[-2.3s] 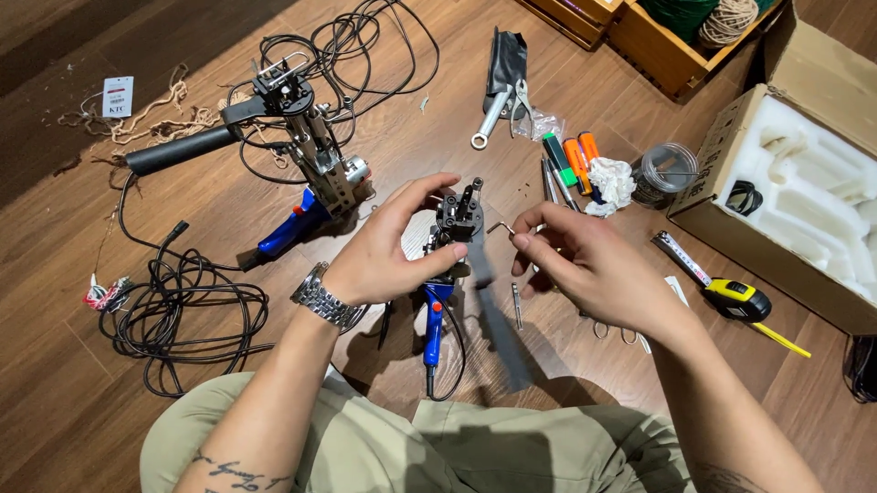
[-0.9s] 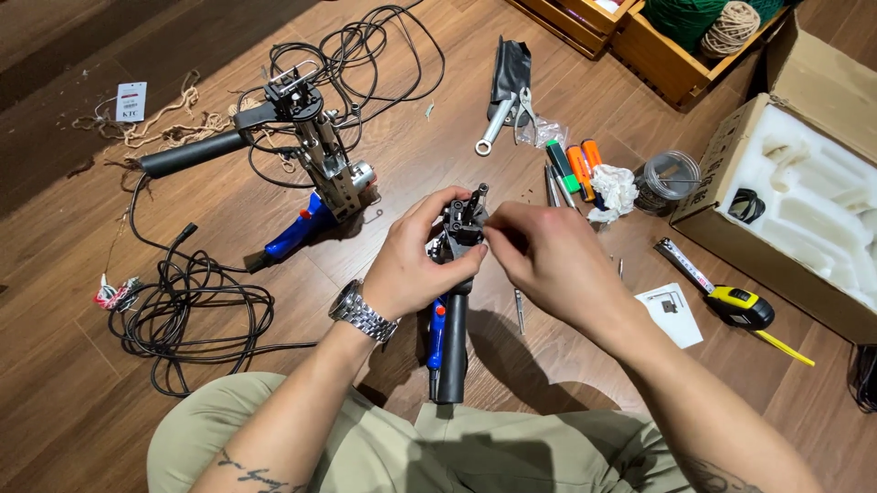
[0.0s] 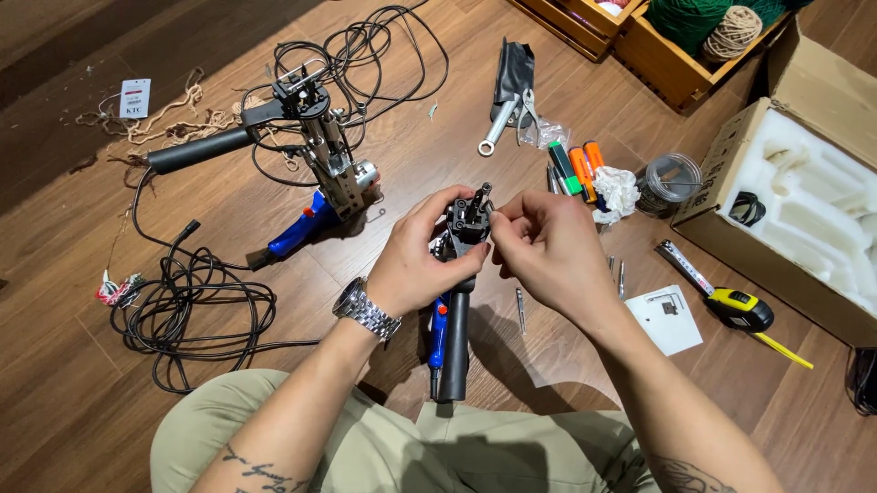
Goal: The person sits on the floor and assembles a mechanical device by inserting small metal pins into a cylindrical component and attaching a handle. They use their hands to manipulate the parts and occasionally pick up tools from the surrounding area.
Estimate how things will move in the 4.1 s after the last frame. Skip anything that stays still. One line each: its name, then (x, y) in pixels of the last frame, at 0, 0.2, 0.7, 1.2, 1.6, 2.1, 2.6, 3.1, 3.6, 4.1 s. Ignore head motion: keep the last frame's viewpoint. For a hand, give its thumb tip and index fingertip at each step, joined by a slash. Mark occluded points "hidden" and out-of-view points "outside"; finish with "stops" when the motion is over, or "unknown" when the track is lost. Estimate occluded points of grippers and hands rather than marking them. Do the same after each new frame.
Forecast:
tufting gun with blue grip and black side handle: (455, 274) (455, 275) (454, 275) (455, 274) (455, 273) (455, 275) (453, 273) (458, 269) (454, 258) (456, 255)
small metal hex key: (489, 222) (487, 228) (495, 201) (495, 199) (489, 197) (488, 196) (483, 196) (488, 203) (485, 240) (486, 241)
left hand: (484, 251)/(473, 192) (482, 250)/(473, 191) (483, 250)/(471, 192) (483, 250)/(472, 191) (481, 250)/(472, 191) (482, 251)/(471, 191) (473, 265)/(469, 193) (458, 260)/(453, 197) (486, 262)/(447, 239) (492, 256)/(456, 240)
right hand: (495, 222)/(490, 233) (492, 219)/(493, 235) (513, 211)/(508, 223) (517, 208)/(503, 211) (514, 204)/(530, 217) (519, 201)/(535, 214) (518, 182)/(523, 199) (514, 204)/(524, 212) (494, 260)/(505, 272) (503, 264)/(518, 277)

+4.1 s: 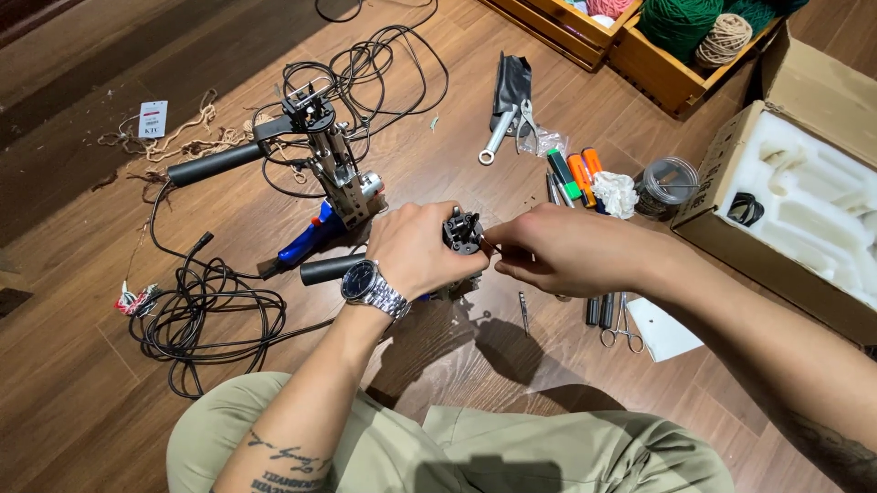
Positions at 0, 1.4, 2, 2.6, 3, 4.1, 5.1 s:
small metal hex key: (484, 240) (509, 227) (491, 223) (483, 251) (479, 251) (474, 250) (493, 227)
left hand: (491, 254)/(456, 241) (507, 264)/(463, 246) (502, 265)/(459, 245) (499, 264)/(459, 245) (486, 262)/(466, 239) (485, 264)/(463, 237) (504, 269)/(467, 242)
right hand: (500, 261)/(515, 274) (522, 224)/(524, 234) (514, 224)/(493, 223) (496, 261)/(490, 259) (496, 266)/(495, 271) (491, 264)/(498, 280) (529, 238)/(508, 224)

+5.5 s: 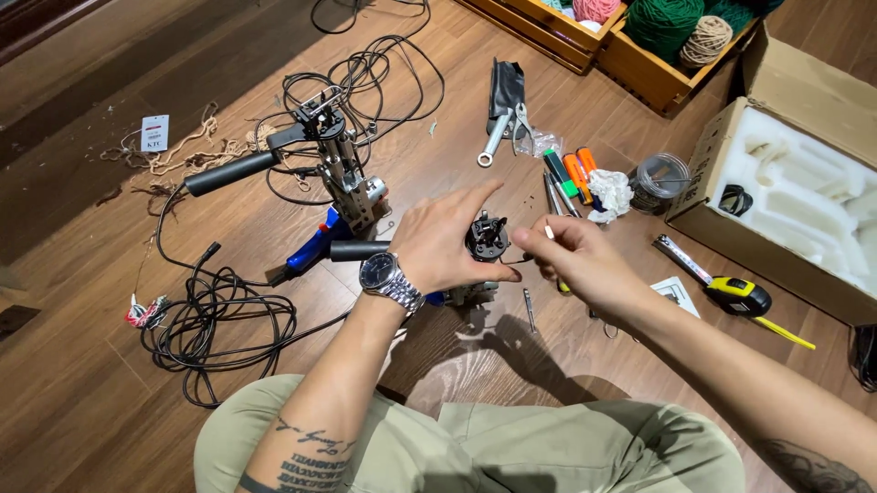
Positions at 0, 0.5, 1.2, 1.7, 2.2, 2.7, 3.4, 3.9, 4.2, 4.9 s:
tufting gun with blue grip and black side handle: (478, 259) (473, 273) (474, 275) (475, 276) (472, 277) stops
left hand: (518, 274)/(500, 177) (477, 266)/(482, 249) (478, 252)/(475, 234) (478, 258)/(475, 239) (470, 237)/(472, 240) (464, 253)/(465, 224) (468, 261)/(466, 228) stops
right hand: (519, 238)/(533, 262) (502, 253)/(503, 241) stops

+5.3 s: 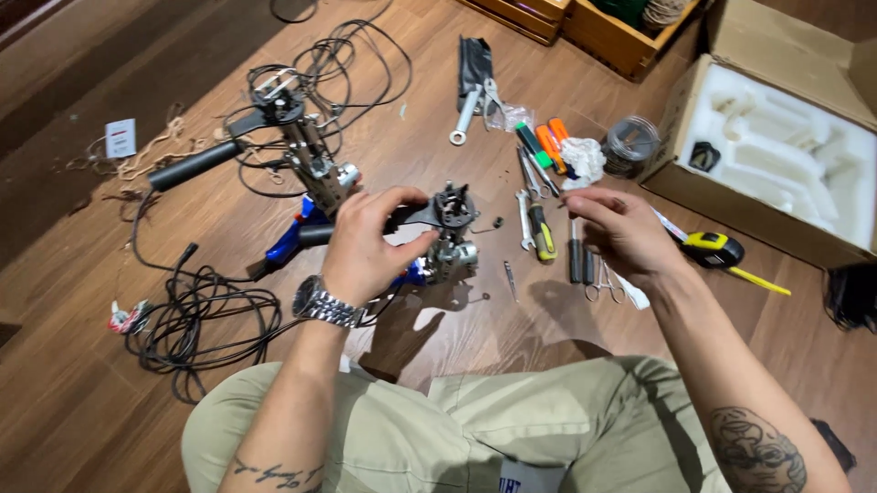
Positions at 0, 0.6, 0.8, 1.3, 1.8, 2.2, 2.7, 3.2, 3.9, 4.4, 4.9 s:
left hand: (432, 237)/(427, 200) (456, 243)/(429, 197) (454, 245)/(425, 199) (455, 239)/(428, 193) (453, 236)/(433, 189) stops
right hand: (567, 204)/(566, 195) (644, 305)/(651, 299) (638, 308)/(645, 301) (668, 262)/(660, 277) (472, 230)/(466, 223) (446, 222)/(442, 216) (446, 224)/(440, 215) (446, 219)/(445, 214) (453, 219)/(454, 220) (457, 218)/(460, 221) (457, 223)/(459, 225)

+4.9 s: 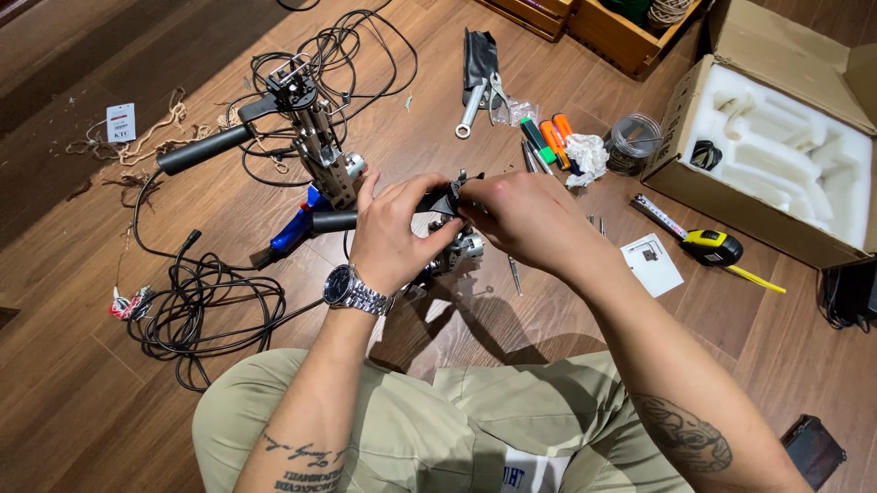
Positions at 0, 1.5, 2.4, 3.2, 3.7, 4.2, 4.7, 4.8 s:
right hand: (473, 212)/(475, 214) (468, 209)/(471, 203) (471, 211)/(480, 210) (470, 214)/(476, 213) (470, 209)/(471, 209) (559, 199)/(554, 194) (647, 290)/(652, 284) (647, 294)/(653, 287)

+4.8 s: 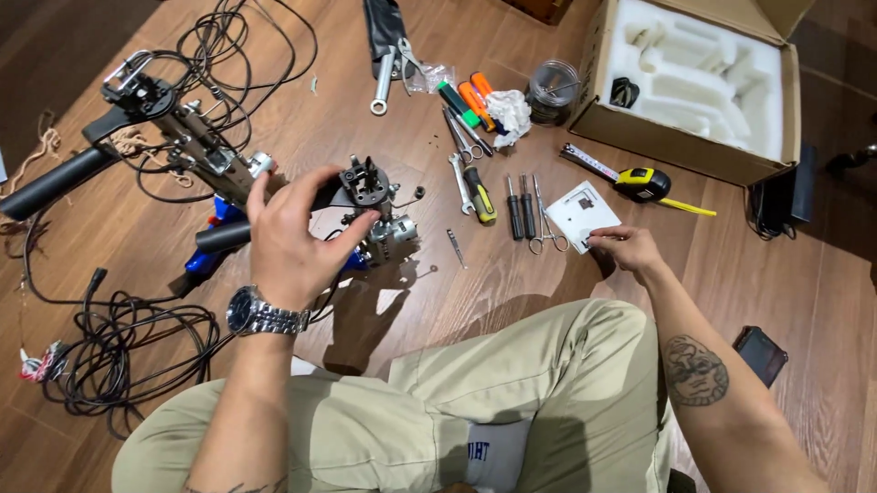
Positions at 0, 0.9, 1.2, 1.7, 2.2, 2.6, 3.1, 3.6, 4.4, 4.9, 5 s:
small metal hex key: hidden hidden hidden (376, 154) (378, 157) (397, 162) (391, 180) (382, 189) (380, 204) (377, 197) (377, 193)
left hand: (375, 217)/(339, 171) (380, 213)/(340, 172) (390, 207)/(339, 170) (391, 208)/(327, 175) (380, 203)/(334, 175) (369, 215)/(351, 167) (387, 230)/(358, 176) (393, 203)/(352, 181) stops
right hand: (587, 242)/(593, 234) (581, 200)/(573, 182) (471, 161)/(460, 150) (393, 155)/(380, 149) (395, 158)/(387, 166) (410, 166)/(400, 170) (404, 187)/(397, 187) (393, 191)/(404, 199) (382, 202)/(399, 215) (386, 198)/(397, 204) (388, 203)/(389, 200)

